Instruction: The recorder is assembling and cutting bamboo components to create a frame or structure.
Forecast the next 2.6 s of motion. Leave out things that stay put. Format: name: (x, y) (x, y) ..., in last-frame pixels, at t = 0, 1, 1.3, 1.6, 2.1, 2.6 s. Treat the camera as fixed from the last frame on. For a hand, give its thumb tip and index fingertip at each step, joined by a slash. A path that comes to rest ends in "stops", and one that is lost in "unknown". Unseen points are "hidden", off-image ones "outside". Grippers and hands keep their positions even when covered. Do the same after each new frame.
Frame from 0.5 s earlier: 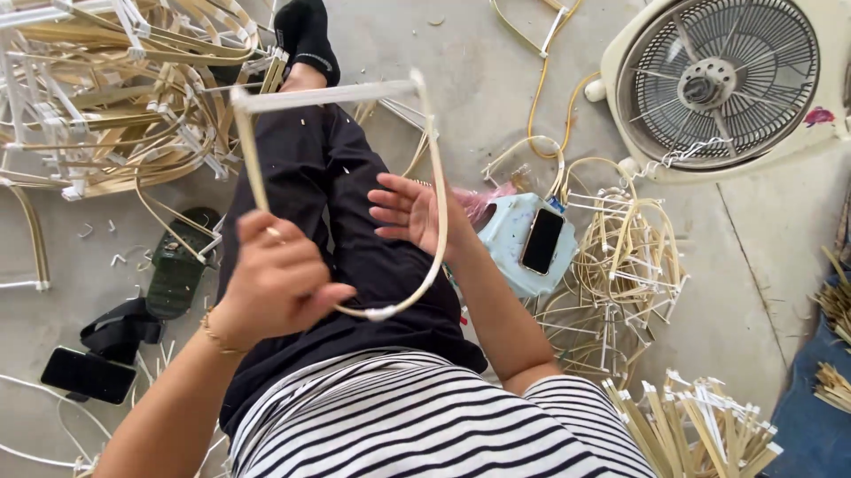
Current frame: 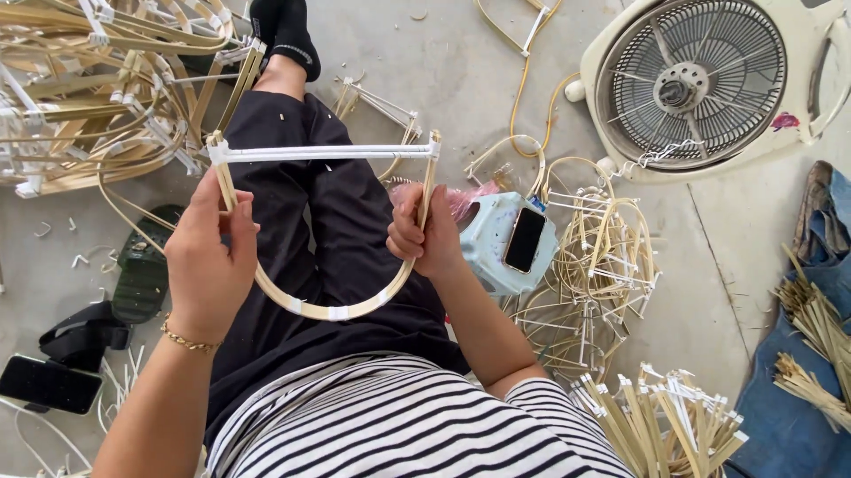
U-shaped bamboo frame with white crossbar: (380, 125) (380, 125) (380, 125) (375, 130) (384, 76) (332, 123)
left hand: (248, 204)/(227, 166) (107, 132)/(74, 114) (262, 200)/(221, 162) (258, 192)/(228, 162) (256, 185)/(222, 151) (248, 138)/(244, 123)
right hand: (443, 185)/(411, 212) (419, 159)/(419, 147) (391, 181)/(397, 179) (383, 183)/(404, 178) (426, 139)/(431, 117) (398, 187)/(398, 161)

